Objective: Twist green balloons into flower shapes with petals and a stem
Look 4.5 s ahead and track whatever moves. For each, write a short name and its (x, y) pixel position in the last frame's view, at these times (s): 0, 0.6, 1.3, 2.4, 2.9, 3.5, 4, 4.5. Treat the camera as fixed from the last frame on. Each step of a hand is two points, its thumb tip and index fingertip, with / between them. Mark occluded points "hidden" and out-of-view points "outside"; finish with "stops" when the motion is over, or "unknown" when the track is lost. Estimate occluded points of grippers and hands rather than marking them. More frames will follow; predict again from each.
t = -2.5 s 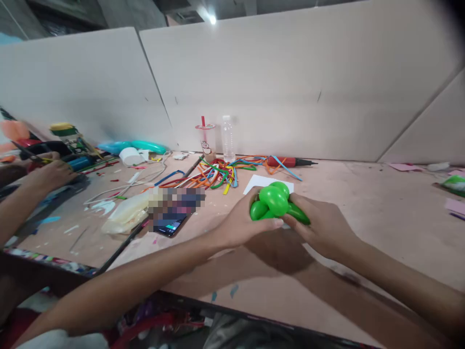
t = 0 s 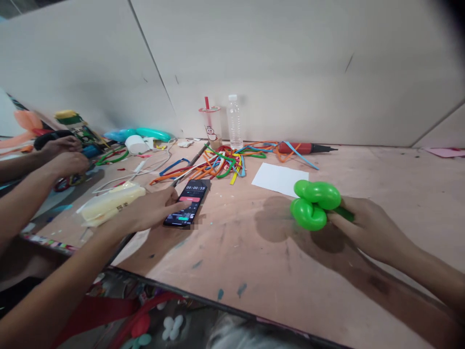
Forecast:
green twisted balloon: (315, 204) (305, 210) (279, 196) (290, 225) (287, 223) (291, 230) (294, 203) (280, 191)
left hand: (191, 200)/(175, 207) (229, 203)/(207, 187) (288, 202)/(273, 171) (305, 231)/(297, 207) (303, 227)/(288, 205) (308, 242)/(298, 214) (288, 222)/(291, 184) (285, 216)/(284, 169)
right hand: (327, 210)/(329, 219) (317, 219)/(318, 222) (308, 221)/(296, 217) (305, 241)/(302, 236) (308, 240)/(305, 237) (309, 239)/(296, 225) (291, 222)/(290, 191) (284, 215)/(286, 182)

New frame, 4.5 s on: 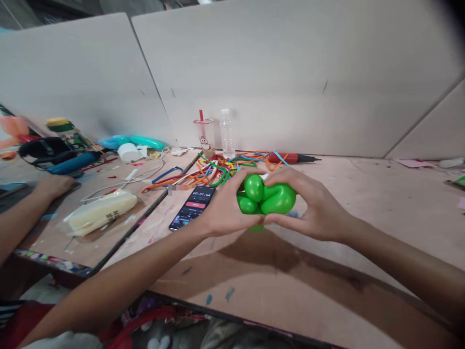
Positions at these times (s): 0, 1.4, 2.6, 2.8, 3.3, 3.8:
green twisted balloon: (264, 197) (259, 207) (250, 210) (253, 212) (256, 222) (258, 227)
left hand: (269, 220)/(268, 177) (250, 202)/(264, 191) (256, 215)/(261, 195) (261, 216)/(264, 200) (261, 222)/(265, 206) (269, 221)/(267, 207)
right hand: (267, 218)/(269, 189) (271, 216)/(254, 193) (270, 207)/(261, 195) (273, 212)/(260, 193) (275, 210)/(257, 211) (278, 224)/(266, 216)

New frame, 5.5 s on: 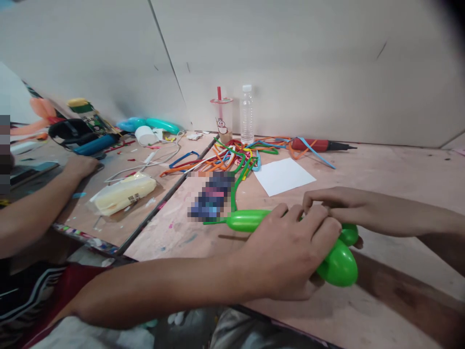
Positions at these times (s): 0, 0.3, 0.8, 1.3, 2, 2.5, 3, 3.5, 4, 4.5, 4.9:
green twisted balloon: (334, 252) (309, 221) (311, 219) (294, 198) (297, 195) (297, 200) (302, 201) (298, 197) (307, 205) (312, 209) (384, 341)
left hand: (319, 267)/(328, 233) (322, 249)/(308, 210) (322, 244)/(308, 209) (304, 213)/(291, 185) (316, 209)/(295, 178) (301, 215)/(298, 190) (299, 216)/(309, 197) (302, 215)/(296, 187) (314, 225)/(302, 194) (310, 223)/(301, 193) outside/(375, 332)
right hand: (316, 209)/(308, 215) (314, 220)/(292, 203) (315, 203)/(309, 204) (309, 200)/(296, 185) (317, 194)/(302, 175) (308, 214)/(302, 189) (305, 184)/(325, 207) (311, 202)/(308, 184) (329, 210)/(314, 189) (348, 202)/(330, 219) (293, 196)/(275, 190)

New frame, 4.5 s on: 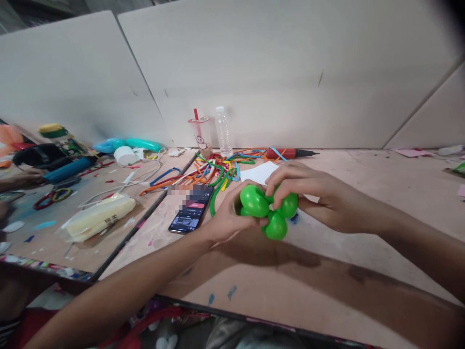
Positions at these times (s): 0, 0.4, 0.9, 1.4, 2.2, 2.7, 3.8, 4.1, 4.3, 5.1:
green twisted balloon: (270, 209) (308, 302) (295, 304) (295, 308) (294, 297) (294, 297) (294, 299) stops
black smartphone: (191, 209) (191, 209) (191, 209) (192, 208) (206, 198) stops
left hand: (271, 221)/(264, 197) outside/(304, 298) outside/(295, 327) outside/(299, 328) outside/(310, 325) (272, 347)/(315, 323) outside/(310, 325) outside/(313, 325) outside/(314, 326) outside/(311, 324)
right hand: (293, 200)/(278, 215) (258, 201)/(244, 197) (195, 246)/(182, 227) (195, 229)/(180, 204) (215, 218)/(205, 201) (209, 223)/(198, 201) (219, 210)/(210, 199) (221, 213)/(209, 205) (220, 214)/(207, 205) (222, 205)/(213, 199)

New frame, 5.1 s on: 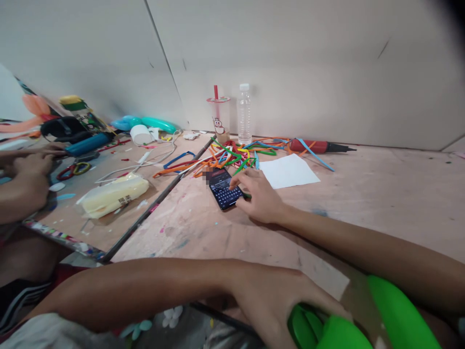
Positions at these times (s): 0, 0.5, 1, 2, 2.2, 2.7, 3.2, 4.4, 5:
green twisted balloon: (327, 328) (328, 329) (328, 329) (329, 328) (328, 328) (327, 326) (327, 333) (316, 235) (299, 220)
black smartphone: (225, 189) (225, 189) (225, 189) (225, 189) (225, 189) (225, 189) (220, 187) (208, 199) (208, 199)
left hand: outside outside outside outside outside outside outside (311, 253)/(311, 225) (292, 231)/(298, 203)
right hand: (240, 198)/(231, 190) (239, 201)/(228, 190) (241, 199)/(230, 192) (240, 196)/(230, 183) (240, 194)/(233, 183) (240, 194)/(232, 182) (218, 209)/(225, 171) (347, 256)/(345, 249) (319, 243)/(306, 222)

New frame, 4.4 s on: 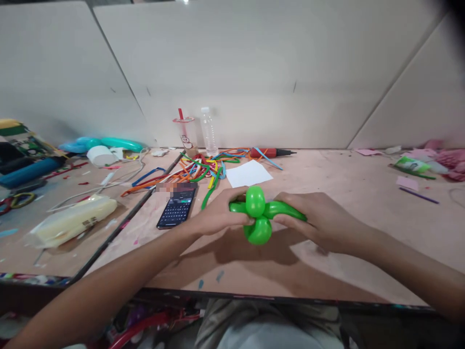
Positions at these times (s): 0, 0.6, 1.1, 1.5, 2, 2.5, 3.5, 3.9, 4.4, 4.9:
green twisted balloon: (259, 212) (250, 206) (249, 215) (247, 218) (245, 216) (238, 207) (274, 216) (257, 241) (269, 235) (252, 228)
left hand: (255, 223)/(256, 207) (244, 214)/(250, 195) (265, 226)/(255, 203) (262, 230)/(255, 205) (258, 227)/(251, 204) (249, 217)/(242, 194) (262, 205)/(268, 215) (269, 216)/(271, 200) (282, 243)/(271, 205) (253, 221)/(254, 214)
right hand: (274, 219)/(278, 218) (263, 218)/(256, 207) (259, 224)/(264, 224) (260, 228)/(258, 223) (263, 227)/(265, 220) (265, 226)/(261, 208) (283, 220)/(274, 217) (274, 235)/(250, 208) (288, 215)/(266, 206) (267, 205)/(249, 201)

